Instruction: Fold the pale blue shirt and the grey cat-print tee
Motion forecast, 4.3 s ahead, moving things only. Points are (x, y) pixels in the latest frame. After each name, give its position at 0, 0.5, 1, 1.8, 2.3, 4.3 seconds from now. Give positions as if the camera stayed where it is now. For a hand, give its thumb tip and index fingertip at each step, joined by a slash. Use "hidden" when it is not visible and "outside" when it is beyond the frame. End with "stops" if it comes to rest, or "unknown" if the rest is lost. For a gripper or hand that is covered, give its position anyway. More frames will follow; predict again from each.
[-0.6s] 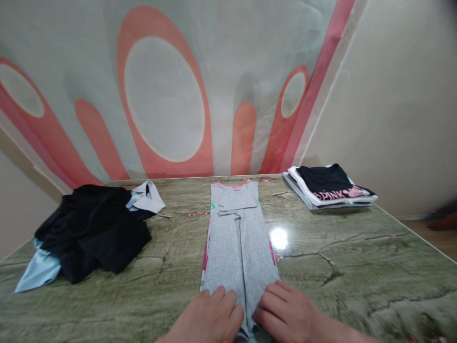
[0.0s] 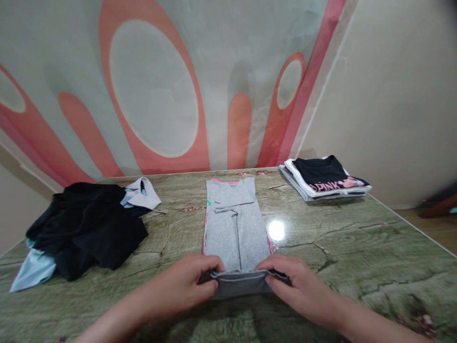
grey cat-print tee: (236, 240) (236, 241) (235, 237) (235, 235) (234, 236) (235, 281)
left hand: (213, 285)/(222, 290) (219, 270)/(218, 267) (217, 262)/(216, 257) (251, 336)/(249, 266) (220, 313)/(237, 270) unknown
right hand: (268, 278)/(257, 278) (263, 265)/(258, 262) (262, 259)/(257, 255) (256, 313)/(246, 264) (260, 300)/(245, 271) (290, 331)/(279, 338)

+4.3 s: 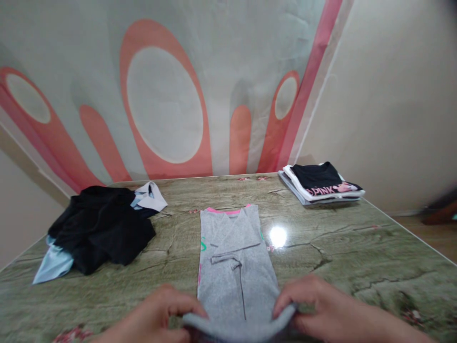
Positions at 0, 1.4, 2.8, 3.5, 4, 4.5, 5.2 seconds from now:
grey cat-print tee: (237, 274) (234, 232) (234, 231) (232, 234) (228, 234) (230, 234) (230, 250)
right hand: (286, 318)/(276, 323) (250, 206)/(251, 211) (257, 236)/(257, 227) (230, 306)/(223, 254) (233, 264)/(227, 243) (235, 302)/(237, 258) (273, 226)/(258, 219)

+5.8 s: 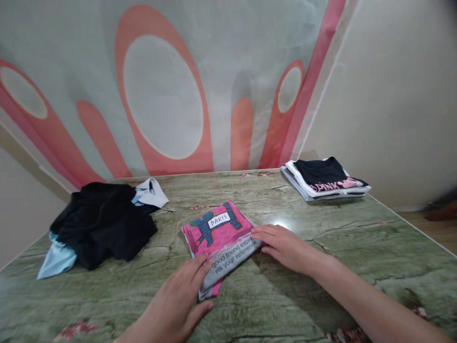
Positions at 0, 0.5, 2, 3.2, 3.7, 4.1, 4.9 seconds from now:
grey cat-print tee: (220, 244) (225, 245) (239, 252) stops
left hand: (208, 304)/(216, 265) (198, 281)/(207, 275) (211, 212)/(209, 216) (212, 212)/(211, 211) (213, 212)/(210, 212) (211, 212)/(210, 211) (211, 212)/(208, 209)
right hand: (266, 248)/(250, 240) (272, 247)/(260, 243) (262, 212)/(263, 215) (262, 212)/(264, 217) (262, 213)/(268, 217) (262, 212)/(265, 214) (262, 213)/(263, 213)

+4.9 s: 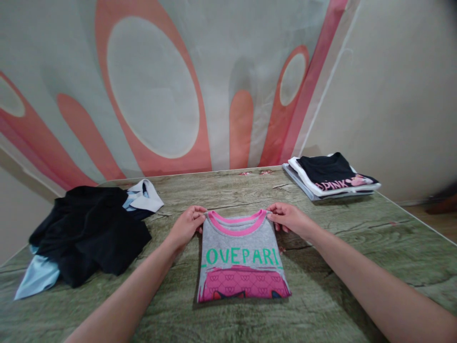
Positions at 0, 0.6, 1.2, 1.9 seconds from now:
left hand: (209, 217)/(207, 213) (213, 221)/(211, 215) (208, 218)/(209, 212) (249, 260)/(246, 232)
right hand: (266, 216)/(266, 215) (265, 217)/(268, 215) (266, 217)/(262, 211) (248, 238)/(239, 221)

